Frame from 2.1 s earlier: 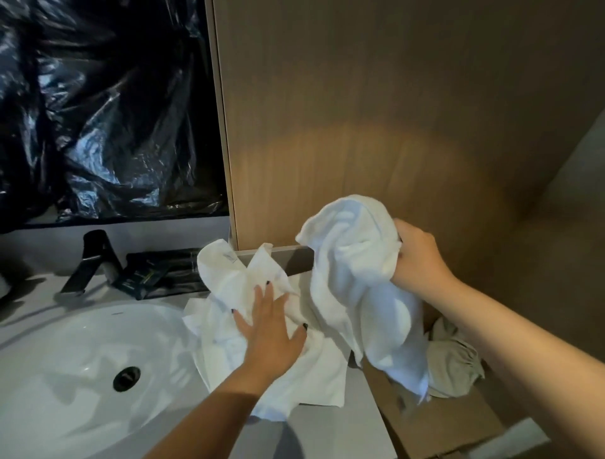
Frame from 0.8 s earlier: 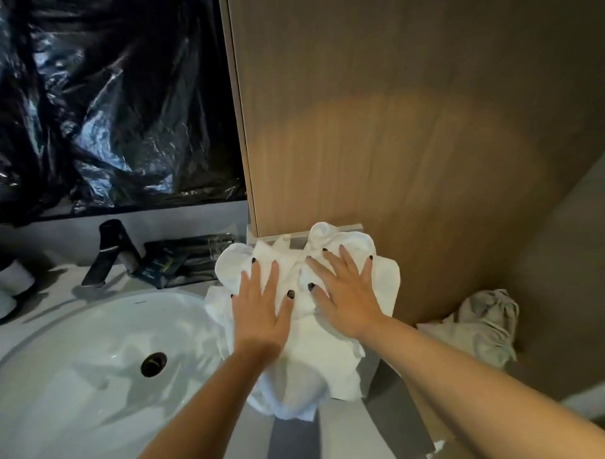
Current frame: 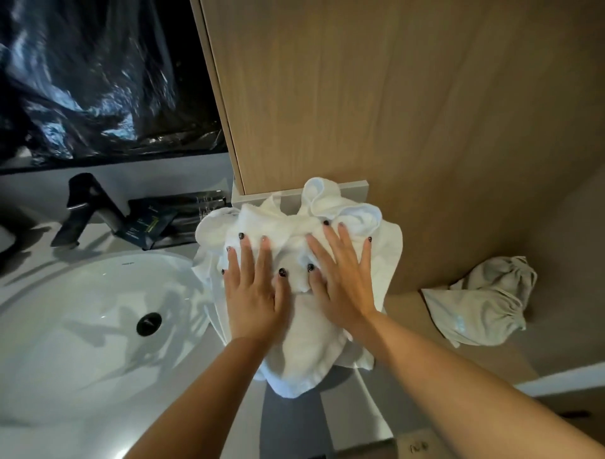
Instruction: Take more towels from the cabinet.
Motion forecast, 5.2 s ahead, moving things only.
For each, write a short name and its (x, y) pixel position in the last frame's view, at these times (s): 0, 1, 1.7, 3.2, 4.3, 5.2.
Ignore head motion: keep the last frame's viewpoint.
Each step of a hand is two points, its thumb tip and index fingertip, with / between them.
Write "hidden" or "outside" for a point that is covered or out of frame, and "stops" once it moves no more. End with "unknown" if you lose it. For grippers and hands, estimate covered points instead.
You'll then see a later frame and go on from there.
white towel: (302, 284) (377, 313) hidden hidden hidden hidden
white hand towel: hidden (473, 449) (473, 449) (468, 445) (449, 434) (431, 443)
left hand: (278, 272)/(262, 238) outside outside (426, 432)/(417, 403) (449, 439)/(442, 415) (394, 413)/(389, 404)
right hand: (314, 266)/(309, 237) outside/(549, 450) outside/(474, 442) (473, 429)/(476, 433) (463, 414)/(457, 411) (428, 431)/(420, 408)

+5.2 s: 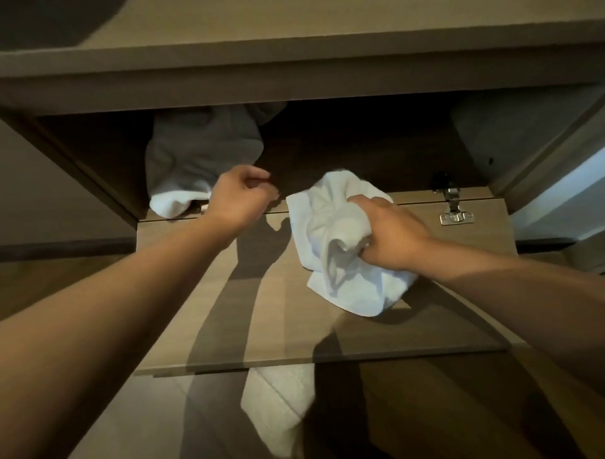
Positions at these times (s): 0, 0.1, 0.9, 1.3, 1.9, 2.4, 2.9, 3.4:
white hand towel: (342, 244) (340, 245) (351, 266) (389, 293) (424, 354) (391, 308) (334, 340) (332, 343)
white towel: (200, 153) (201, 152) (233, 163) (271, 203) (294, 248) (299, 256) (247, 336) (229, 295)
wooden drop-down cabinet door: (317, 298) (317, 298) (317, 298) (317, 298) (317, 298) (317, 298) (317, 298) (218, 296)
left hand: (274, 191)/(271, 177) (246, 203)/(223, 177) (261, 164)/(265, 164) (356, 195)/(357, 207) (275, 191)/(224, 178) (316, 237)/(320, 216) (255, 290)/(256, 237) (170, 304)/(136, 304)
right hand: (356, 245)/(345, 200) (352, 246)/(342, 208) (374, 281)/(356, 232) (384, 278)/(360, 198) (398, 320)/(354, 294) (394, 276)/(365, 243) (340, 316)/(303, 258) (314, 294)/(254, 261)

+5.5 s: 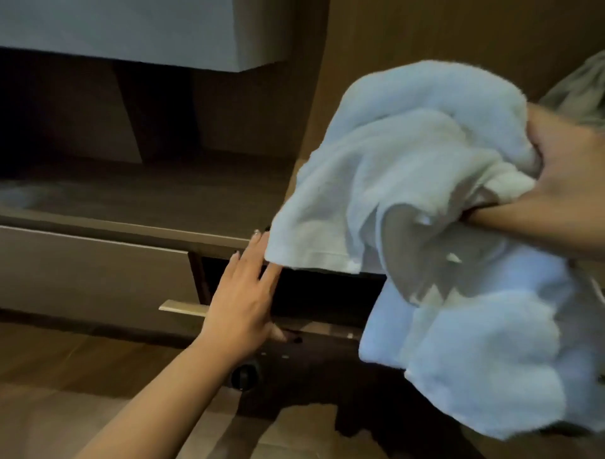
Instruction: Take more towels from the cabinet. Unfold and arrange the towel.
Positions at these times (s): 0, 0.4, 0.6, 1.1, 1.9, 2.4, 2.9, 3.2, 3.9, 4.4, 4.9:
white hand towel: hidden (529, 193) (540, 202) (554, 197) (559, 193) outside hidden hidden hidden hidden hidden
white towel: hidden (483, 64) (490, 90) (501, 96) (474, 99) outside hidden hidden hidden hidden outside
wooden drop-down cabinet door: (321, 364) (386, 330) (383, 328) (400, 317) (387, 294) (603, 37) (603, 37) (603, 37) hidden hidden hidden
left hand: (285, 337)/(286, 246) (377, 311)/(377, 233) (404, 329)/(387, 266) (398, 290)/(397, 251) (374, 305)/(387, 262) outside/(504, 2) unknown

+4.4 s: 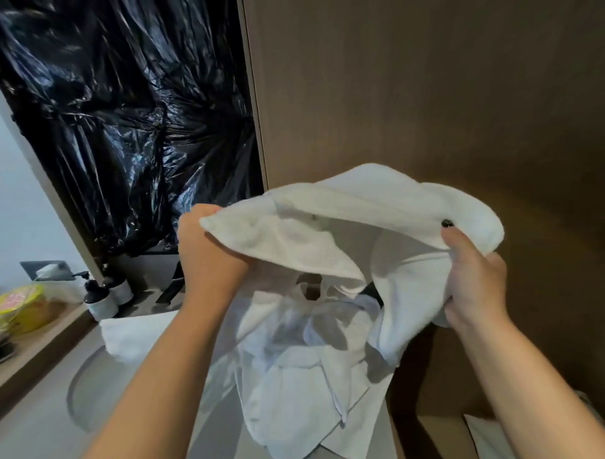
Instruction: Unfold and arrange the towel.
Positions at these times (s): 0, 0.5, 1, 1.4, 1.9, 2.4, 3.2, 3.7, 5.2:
white hand towel: (416, 246) (470, 269) (327, 216) (324, 300) (320, 308) (265, 342) outside outside hidden
white towel: (255, 274) (250, 322) (228, 399) stops
left hand: (243, 226)/(229, 235) (330, 320)/(325, 270) (269, 232)/(272, 220) (306, 315)/(292, 284) (312, 342)/(300, 313) (231, 293)/(237, 292) outside outside outside
right hand: (444, 229)/(445, 224) (514, 220)/(551, 222) (346, 152)/(371, 128) (332, 288)/(339, 274) (334, 294)/(345, 267) (278, 352)/(313, 294) outside outside outside

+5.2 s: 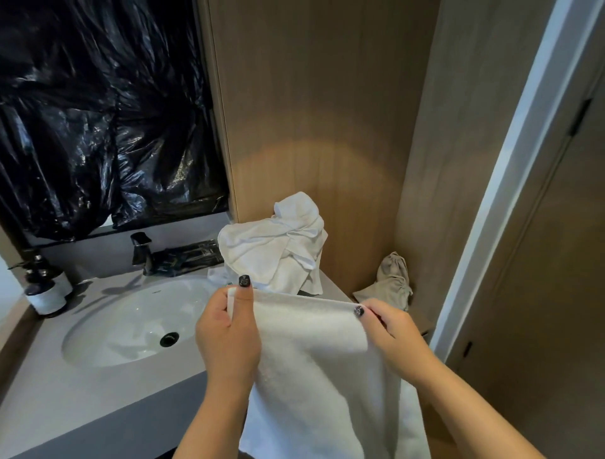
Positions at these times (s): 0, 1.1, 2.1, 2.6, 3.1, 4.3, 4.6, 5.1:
white hand towel: (321, 374) (293, 367) (309, 370) (308, 346) (310, 363) (335, 407) (344, 404) (376, 397)
left hand: (242, 281)/(255, 302) (251, 293)/(251, 303) (272, 298)/(279, 305) (248, 296)/(239, 291) (289, 313)/(298, 313) (322, 336)/(312, 327) (322, 346)/(313, 332) (369, 350)/(377, 336)
right hand: (357, 309)/(355, 326) (336, 311)/(329, 314) (356, 316)/(344, 313) (374, 297)/(364, 307) (343, 281)/(321, 280) (343, 370)/(336, 376) (358, 365)/(354, 369) (389, 344)/(385, 342)

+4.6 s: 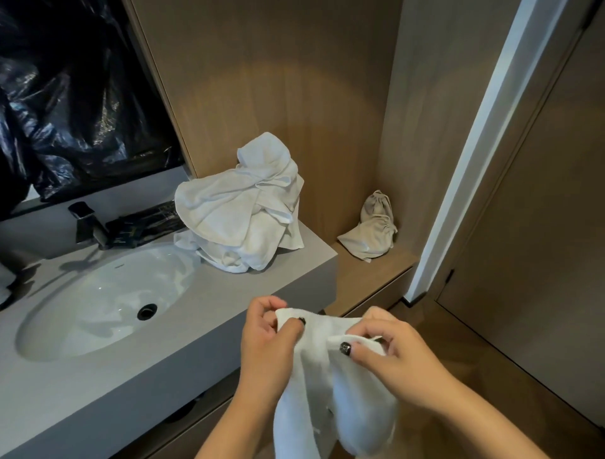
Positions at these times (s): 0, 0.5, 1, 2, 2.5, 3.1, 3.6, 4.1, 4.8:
white hand towel: (331, 388) (367, 379) (420, 360) (337, 223) (279, 185) (277, 190) (282, 183) (332, 246) (275, 235)
left hand: (301, 324)/(289, 309) (356, 322)/(364, 308) (382, 297)/(391, 288) (292, 194)/(300, 167) (277, 157)/(275, 159) (237, 186)/(202, 186) (221, 179)/(187, 191) (229, 211)/(229, 212) (169, 187)/(169, 187)
right hand: (344, 340)/(340, 347) (378, 315)/(374, 314) (405, 285)/(408, 284) (311, 95)/(304, 96) (266, 65)/(266, 67) (319, 66)/(316, 70) (362, 51)/(357, 63) (429, 138)/(423, 134) (345, 145)/(345, 140)

